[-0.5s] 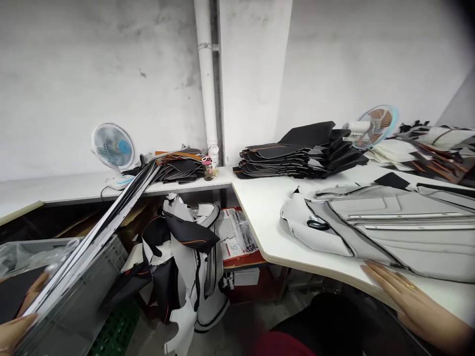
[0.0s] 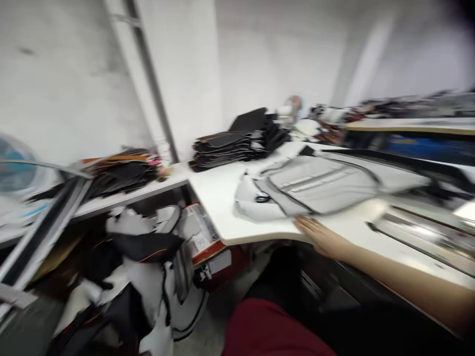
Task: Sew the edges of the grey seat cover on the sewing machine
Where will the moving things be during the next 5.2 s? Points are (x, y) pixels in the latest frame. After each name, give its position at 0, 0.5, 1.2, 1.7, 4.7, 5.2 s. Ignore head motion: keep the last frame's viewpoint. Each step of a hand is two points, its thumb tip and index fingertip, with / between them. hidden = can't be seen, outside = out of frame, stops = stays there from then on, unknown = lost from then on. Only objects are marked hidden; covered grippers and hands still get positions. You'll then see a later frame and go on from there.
long white plastic strip: hidden (293, 201) (361, 264) (360, 270) hidden hidden
right hand: (321, 242)/(295, 224) (345, 252)/(326, 237) (362, 250)/(354, 247) (358, 247)/(351, 246) unknown

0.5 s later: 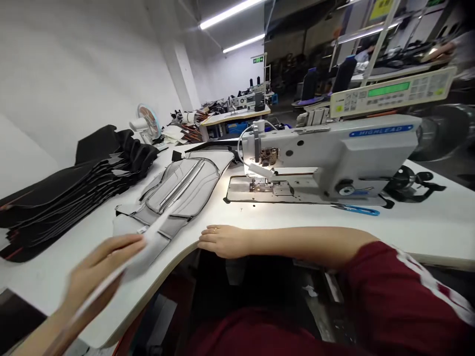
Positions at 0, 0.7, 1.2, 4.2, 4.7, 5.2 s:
grey seat cover: (177, 190) (177, 190) (177, 190) hidden hidden (211, 173)
long white plastic strip: (122, 267) (227, 247) (228, 253) hidden hidden hidden
left hand: (120, 259)/(143, 241) (233, 201)/(236, 199) (232, 203)/(237, 200) unknown
right hand: (212, 252)/(198, 248) (223, 235)/(220, 236) (218, 238)/(216, 239) unknown

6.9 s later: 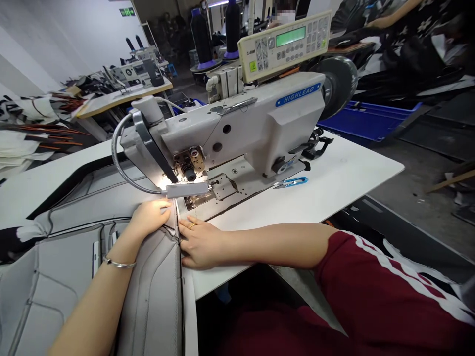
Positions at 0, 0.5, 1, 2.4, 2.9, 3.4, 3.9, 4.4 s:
grey seat cover: (100, 269) (117, 286) (122, 290) (138, 262) (141, 261) (143, 256) (143, 255) (130, 271)
long white plastic strip: (189, 302) (213, 312) (221, 315) (218, 318) (217, 316) (216, 313) (216, 310) (213, 321)
left hand: (168, 208)/(172, 205) (185, 209)/(189, 210) (190, 216)/(192, 218) (197, 244)/(202, 239) (197, 244)/(202, 240) (197, 243)/(202, 240) (197, 246)/(202, 241) (187, 212)/(189, 207)
right hand: (178, 263)/(179, 243) (198, 265)/(197, 245) (207, 273)/(205, 253) (210, 289)/(214, 291) (210, 286)/(216, 291) (209, 283)/(215, 290) (210, 273)/(212, 282) (205, 278)/(214, 288)

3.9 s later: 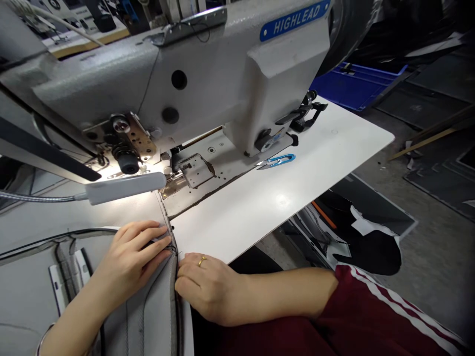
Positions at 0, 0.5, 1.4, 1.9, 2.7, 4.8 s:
grey seat cover: (74, 285) (60, 307) (66, 312) (67, 314) (67, 307) (77, 252)
long white plastic strip: (186, 326) (185, 335) (199, 329) (202, 330) (200, 322) (190, 294)
left hand: (164, 249)/(171, 242) (149, 209)/(154, 200) (159, 214)/(160, 200) (159, 214)/(162, 209) (158, 213)/(161, 211) unknown
right hand: (179, 284)/(182, 291) (174, 287)/(187, 296) (184, 295)/(195, 298) (184, 293)/(195, 296) (185, 285)/(195, 288) (173, 280)/(179, 268)

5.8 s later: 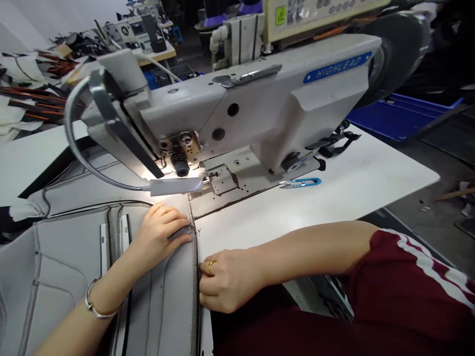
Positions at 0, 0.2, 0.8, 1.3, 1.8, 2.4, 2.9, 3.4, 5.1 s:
grey seat cover: (111, 259) (108, 257) (109, 245) (111, 246) (108, 244) (111, 254) (112, 250) (112, 235) hidden
long white plastic strip: (206, 318) (206, 311) (203, 302) (207, 309) (206, 303) (211, 313) (209, 304) (203, 292) hidden
left hand: (191, 233)/(189, 224) (192, 228)/(189, 220) (188, 210)/(185, 206) (185, 222)/(189, 211) (185, 208)/(187, 200) (185, 227)/(190, 217) (187, 223)/(191, 214) (185, 210)/(188, 204) unknown
right hand: (203, 290)/(215, 291) (203, 285)/(215, 287) (201, 274)/(214, 278) (202, 282)/(215, 284) (205, 272)/(216, 279) (203, 279)/(213, 282) (202, 273)/(211, 276) (196, 270)/(204, 272) unknown

